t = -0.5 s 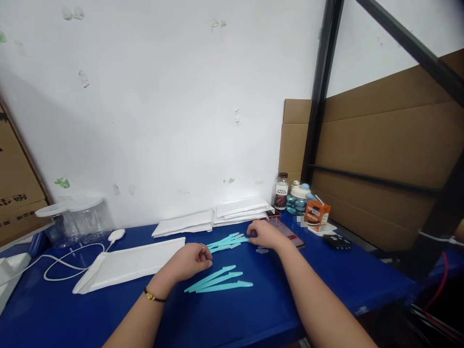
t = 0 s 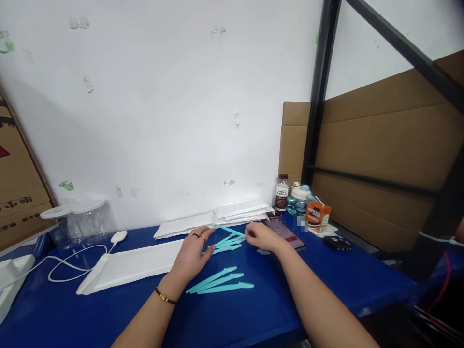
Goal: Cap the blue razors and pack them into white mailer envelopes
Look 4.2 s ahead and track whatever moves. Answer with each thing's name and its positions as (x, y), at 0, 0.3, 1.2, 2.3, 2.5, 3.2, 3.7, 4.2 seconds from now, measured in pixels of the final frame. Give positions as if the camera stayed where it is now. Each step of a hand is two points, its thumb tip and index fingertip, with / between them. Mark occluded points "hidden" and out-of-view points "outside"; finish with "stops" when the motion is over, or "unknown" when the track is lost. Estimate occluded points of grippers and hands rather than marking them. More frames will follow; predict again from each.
light blue razor: hidden (218, 256) (216, 271) (217, 274) hidden hidden hidden hidden
left hand: (214, 246)/(216, 231) (214, 249)/(212, 253) (209, 270)/(208, 274) (207, 262)/(205, 266) (212, 260)/(211, 260) (210, 264)/(206, 266) (214, 264)/(216, 256) (214, 256)/(214, 257)
right hand: (249, 240)/(247, 241) (241, 256)/(240, 257) (256, 253)/(255, 254) (255, 243)/(254, 245) (243, 246)/(241, 242) (253, 251)/(252, 254) (242, 247)/(240, 245) (234, 253)/(230, 251)

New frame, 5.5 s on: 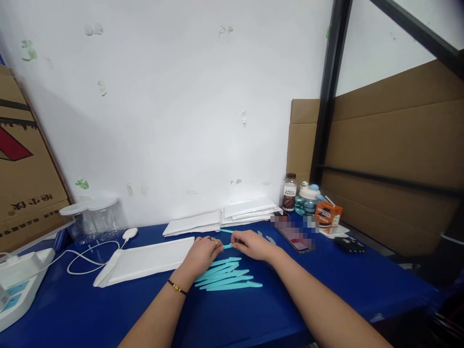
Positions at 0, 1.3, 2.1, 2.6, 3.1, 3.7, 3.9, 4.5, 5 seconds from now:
light blue razor: (231, 232) (215, 237) (219, 236) (219, 243) (214, 246) (217, 243) stops
light blue razor: hidden hidden hidden hidden (217, 262) (218, 254) (219, 253) (220, 252) (220, 247)
clear razor cap: hidden (239, 234) (238, 226) (232, 237) (227, 242) hidden hidden hidden hidden
left hand: (222, 247)/(221, 253) (211, 238)/(211, 245) (217, 240)/(218, 249) (221, 244)/(221, 254) (213, 247)/(216, 241) (216, 253)/(215, 255) (216, 252)/(216, 255) (217, 251)/(218, 253) (216, 246)/(216, 249)
right hand: (236, 245)/(235, 247) (243, 233)/(242, 236) (243, 226)/(241, 224) (235, 239)/(233, 238) (257, 240)/(246, 242) (248, 252)/(245, 250) (240, 254)/(240, 251) (239, 250)/(237, 251) (240, 248)/(238, 248)

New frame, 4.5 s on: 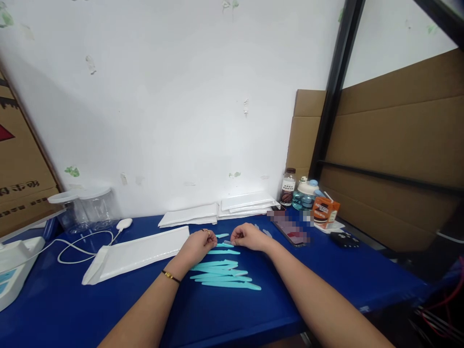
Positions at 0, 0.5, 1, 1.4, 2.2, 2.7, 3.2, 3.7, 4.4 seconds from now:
light blue razor: (218, 252) (218, 252) (218, 252) (218, 253) (216, 237) (215, 235) (216, 235) (210, 236) hidden
light blue razor: hidden hidden hidden hidden hidden hidden (213, 264) (216, 263) (215, 244)
clear razor cap: hidden hidden hidden (249, 239) (241, 229) (238, 224) (230, 230) hidden hidden
clear razor cap: hidden hidden hidden hidden hidden hidden hidden (255, 243) (242, 231)
left hand: (213, 243)/(214, 246) (213, 239)/(213, 242) (215, 246)/(214, 244) (214, 252)/(212, 254) (214, 239)/(213, 241) (214, 238)/(213, 240) (211, 239)/(212, 240) (215, 261)/(215, 257) (213, 242)/(212, 243)
right hand: (236, 243)/(234, 244) (237, 241)/(235, 241) (253, 233)/(249, 232) (255, 240)/(251, 240) (243, 227)/(244, 223) (242, 221)/(242, 223) (242, 227)/(242, 228) (264, 244)/(260, 243) (251, 234)/(249, 233)

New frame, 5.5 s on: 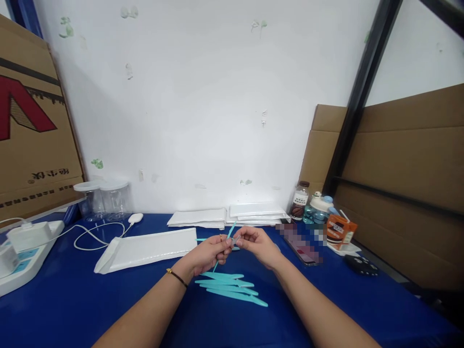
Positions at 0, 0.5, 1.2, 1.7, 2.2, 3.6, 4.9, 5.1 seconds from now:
light blue razor: (223, 247) (222, 238) (223, 240) (219, 240) (216, 240) (216, 240) hidden hidden
light blue razor: hidden hidden hidden (220, 275) (223, 276) (224, 258) hidden hidden
clear razor cap: (233, 241) (243, 230) (236, 239) (231, 238) hidden hidden hidden hidden
clear razor cap: hidden hidden hidden hidden (265, 240) (236, 257) hidden hidden
left hand: (233, 241)/(229, 250) (225, 235)/(227, 244) (226, 239)/(229, 249) (220, 239)/(222, 240) (226, 271)/(227, 267) (224, 256)/(229, 257) (220, 256)/(221, 260) (221, 255)/(222, 259)
right hand: (238, 243)/(236, 240) (248, 231)/(243, 230) (242, 238)/(235, 238) (264, 229)/(261, 230) (271, 252)/(269, 249) (242, 259)/(236, 260) (248, 259)/(244, 258) (243, 259)/(239, 258)

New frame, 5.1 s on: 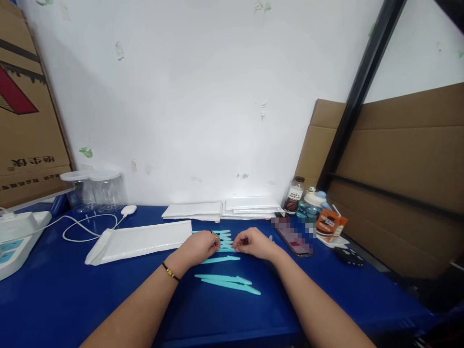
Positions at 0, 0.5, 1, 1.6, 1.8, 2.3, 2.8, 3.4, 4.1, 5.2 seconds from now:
light blue razor: (232, 285) (232, 285) (232, 285) (232, 285) (232, 285) (232, 285) (232, 285) (232, 285) (232, 285) (218, 252)
light blue razor: (219, 260) (221, 259) (219, 255) (217, 249) (218, 249) (214, 243) hidden hidden hidden hidden
light blue razor: (220, 277) (220, 277) (220, 277) (220, 277) (220, 277) (220, 277) (223, 263) (219, 252) hidden hidden
clear razor cap: hidden (269, 239) (251, 237) (235, 248) (235, 248) hidden hidden hidden hidden hidden
clear razor cap: hidden hidden hidden hidden hidden hidden (257, 246) (242, 252) hidden hidden
clear razor cap: hidden hidden hidden hidden hidden hidden hidden hidden (281, 256) (239, 252)
left hand: (216, 247)/(217, 251) (222, 261)/(220, 254) (216, 256)/(216, 256) (213, 249)/(214, 250) (211, 249)/(213, 251) (210, 243)/(212, 242) (220, 262)/(220, 263) (215, 251)/(215, 253) (222, 257)/(221, 252) (211, 253)/(211, 254)
right hand: (237, 251)/(233, 249) (273, 235)/(269, 234) (258, 239)/(255, 241) (246, 248)/(241, 251) (246, 249)/(242, 251) (254, 232)/(251, 234) (262, 249)/(261, 248) (248, 256)/(246, 255) (273, 240)/(272, 239) (248, 253)/(242, 252)

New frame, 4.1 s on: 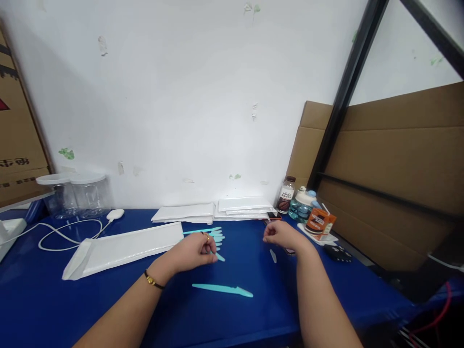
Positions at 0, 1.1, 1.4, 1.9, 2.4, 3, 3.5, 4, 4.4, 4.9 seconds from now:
light blue razor: (223, 289) (210, 255) (210, 254) (213, 257) hidden hidden hidden hidden hidden hidden
clear razor cap: (273, 256) (232, 254) (230, 253) hidden hidden hidden hidden hidden hidden hidden
bunch of light blue razors: hidden hidden hidden (211, 244) (201, 248) (188, 255) (204, 264) (217, 255) (198, 246) (202, 246)
left hand: (215, 260)/(214, 255) (203, 256)/(203, 257) (202, 256)/(203, 258) (211, 261)/(210, 238) (202, 230)/(199, 220) (175, 215)/(182, 216) (206, 269)/(213, 240) (215, 260)/(213, 258) (211, 230)/(214, 244) (214, 238)/(215, 250)
right hand: (266, 241)/(265, 240) (241, 255)/(235, 254) (242, 252)/(234, 253) (231, 260)/(226, 245) (203, 265)/(200, 233) (212, 258)/(206, 252) (220, 265)/(209, 254) (232, 259)/(221, 247) (236, 237)/(228, 238) (230, 262)/(216, 250)

